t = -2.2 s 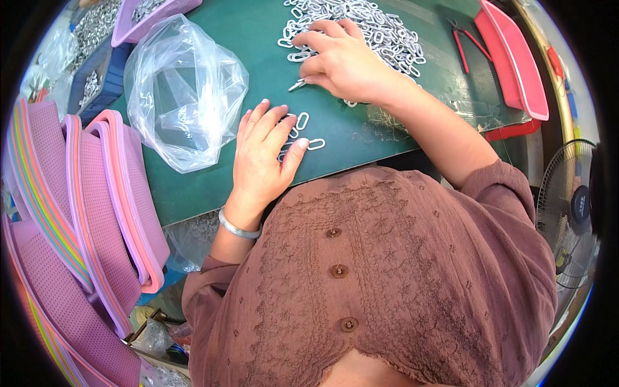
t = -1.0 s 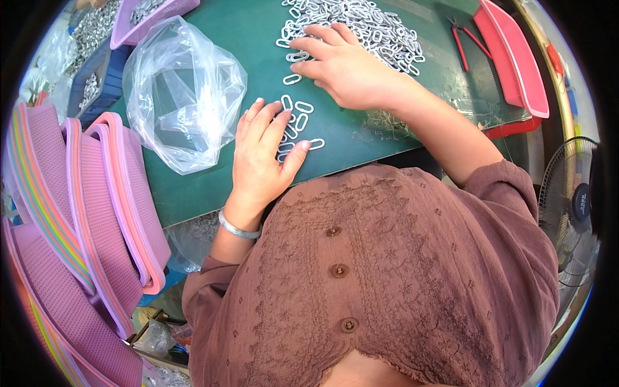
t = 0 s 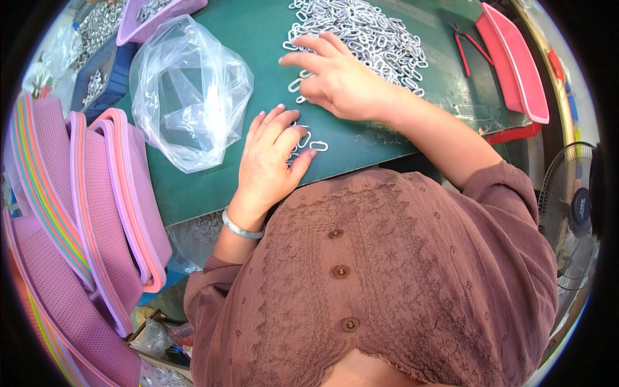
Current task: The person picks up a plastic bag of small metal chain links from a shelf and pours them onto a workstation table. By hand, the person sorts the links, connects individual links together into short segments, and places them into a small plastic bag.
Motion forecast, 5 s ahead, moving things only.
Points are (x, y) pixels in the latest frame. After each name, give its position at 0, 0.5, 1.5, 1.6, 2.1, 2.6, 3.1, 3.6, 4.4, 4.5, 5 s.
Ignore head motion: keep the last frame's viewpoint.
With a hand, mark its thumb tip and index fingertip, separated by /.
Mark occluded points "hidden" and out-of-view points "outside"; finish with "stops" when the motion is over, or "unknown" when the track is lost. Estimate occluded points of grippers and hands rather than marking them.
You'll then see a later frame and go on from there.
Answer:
small bunch of metal chain links: (301, 141) (302, 140) (302, 140) (302, 140) (302, 139) (303, 138) (282, 138) (273, 176) hidden hidden hidden
left hand: (310, 152)/(304, 134) (307, 149)/(301, 130) (315, 152)/(304, 117) (319, 152)/(306, 114) (319, 152)/(305, 117) (312, 150)/(301, 116) (260, 217)/(273, 219) (267, 163)/(294, 147) (257, 168)/(274, 157) (256, 170)/(274, 158) (262, 194)/(277, 182)
right hand: (310, 95)/(308, 94) (302, 86)/(304, 83) (328, 90)/(322, 83) (325, 93)/(318, 85) (318, 74)/(313, 68) (334, 65)/(308, 53) (293, 152)/(278, 108) (291, 186)/(268, 171) (278, 205)/(258, 196) (277, 205)/(258, 197) (289, 229)/(283, 229)

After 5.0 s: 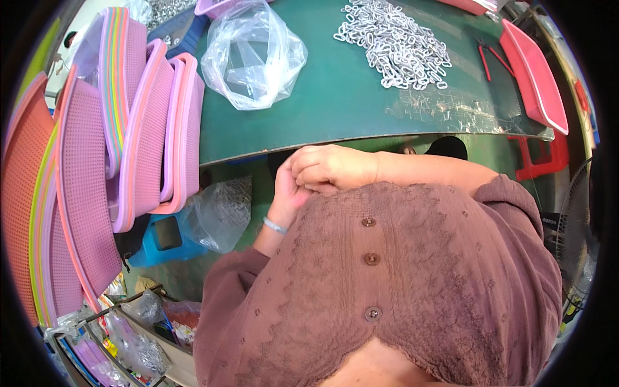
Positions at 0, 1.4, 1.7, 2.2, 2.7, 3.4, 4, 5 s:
oval silver chain link: hidden hidden hidden (334, 75) (326, 105) stops
left hand: (297, 156)/(312, 148) (322, 91)/(328, 75) (308, 99)/(312, 80) (305, 91)/(304, 87) (309, 113)/(312, 103) (312, 97)/(310, 91) (305, 100)/(306, 83) (296, 110)/(297, 98)
right hand: (315, 188)/(309, 185) (378, 72)/(372, 65) (360, 87)/(357, 80) (337, 85)/(340, 77) (349, 98)/(348, 98) (346, 88)/(344, 81) (348, 85)/(348, 82) (323, 75)/(315, 72)

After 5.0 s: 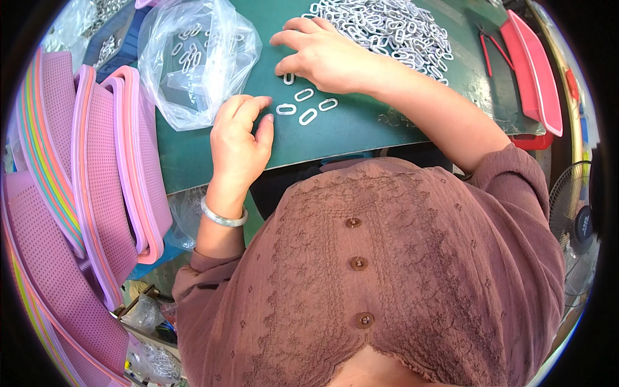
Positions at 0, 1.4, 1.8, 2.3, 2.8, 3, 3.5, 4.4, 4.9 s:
oval silver chain link: (308, 117) (308, 117) (308, 117) (308, 117) (327, 106) hidden hidden hidden hidden
left hand: (269, 118)/(270, 104) (305, 126)/(305, 112) (301, 126)/(301, 118) (276, 129)/(283, 110) (332, 107)/(330, 89) (316, 108)/(319, 97) (306, 110)/(310, 88) (297, 106)/(300, 94) (313, 125)/(321, 107)
right hand: (300, 69)/(290, 65) (357, 88)/(347, 78) (342, 110)/(338, 97) (356, 93)/(351, 84) (358, 89)/(349, 76) (347, 93)/(339, 81) (343, 95)/(339, 83) (338, 99)/(337, 95) (347, 97)/(343, 89)

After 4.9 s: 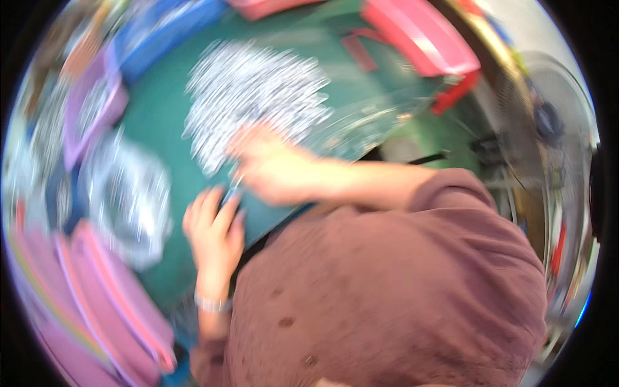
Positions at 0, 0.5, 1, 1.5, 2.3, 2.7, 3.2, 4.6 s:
left hand: (236, 215)/(234, 199) (228, 214)/(222, 196) (235, 204)/(226, 190) (238, 199)/(230, 193) (240, 208)/(236, 200) (242, 211)/(231, 188) (224, 196)/(219, 183) (223, 183)/(226, 177)
right hand: (249, 180)/(245, 173) (235, 192)/(234, 182) (247, 187)/(246, 182) (242, 181)/(240, 179) (261, 171)/(252, 165) (260, 179)/(252, 177) (254, 158)/(240, 154) (257, 150)/(242, 145)

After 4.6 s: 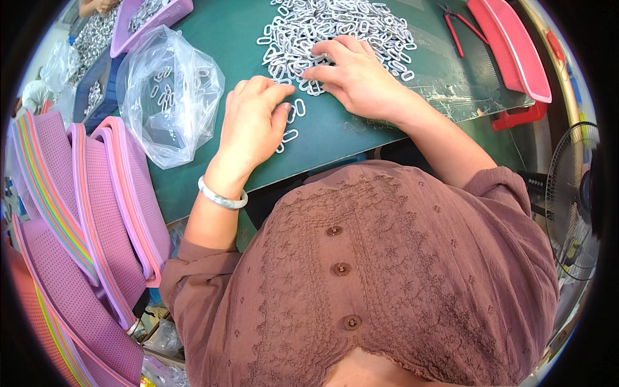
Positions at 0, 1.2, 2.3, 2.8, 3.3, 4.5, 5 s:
left hand: (282, 106)/(287, 101) (287, 103)/(287, 104) (289, 124)/(291, 103) (268, 101)/(268, 84) (265, 94)/(262, 90) (277, 141)/(265, 104) (307, 133)/(303, 110)
right hand: (328, 85)/(314, 75) (319, 101)/(306, 91) (329, 103)/(321, 98) (321, 101)/(317, 95) (310, 96)/(307, 92) (319, 112)/(310, 104) (316, 86)/(314, 79)

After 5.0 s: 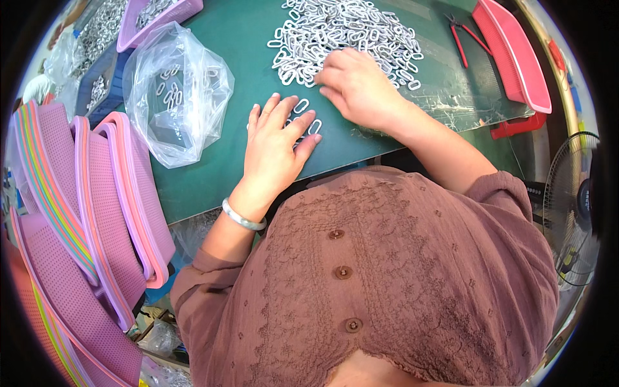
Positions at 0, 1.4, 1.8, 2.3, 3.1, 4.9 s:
left hand: (313, 138)/(310, 115) (288, 137)/(291, 126) (291, 126)/(289, 110) (302, 121)/(302, 105) (296, 111)/(302, 96) (262, 114)/(278, 101)
right hand: (323, 92)/(322, 85) (338, 105)/(330, 101) (324, 102)/(312, 93) (340, 124)/(332, 121) (337, 102)/(333, 92) (332, 113)/(321, 106)

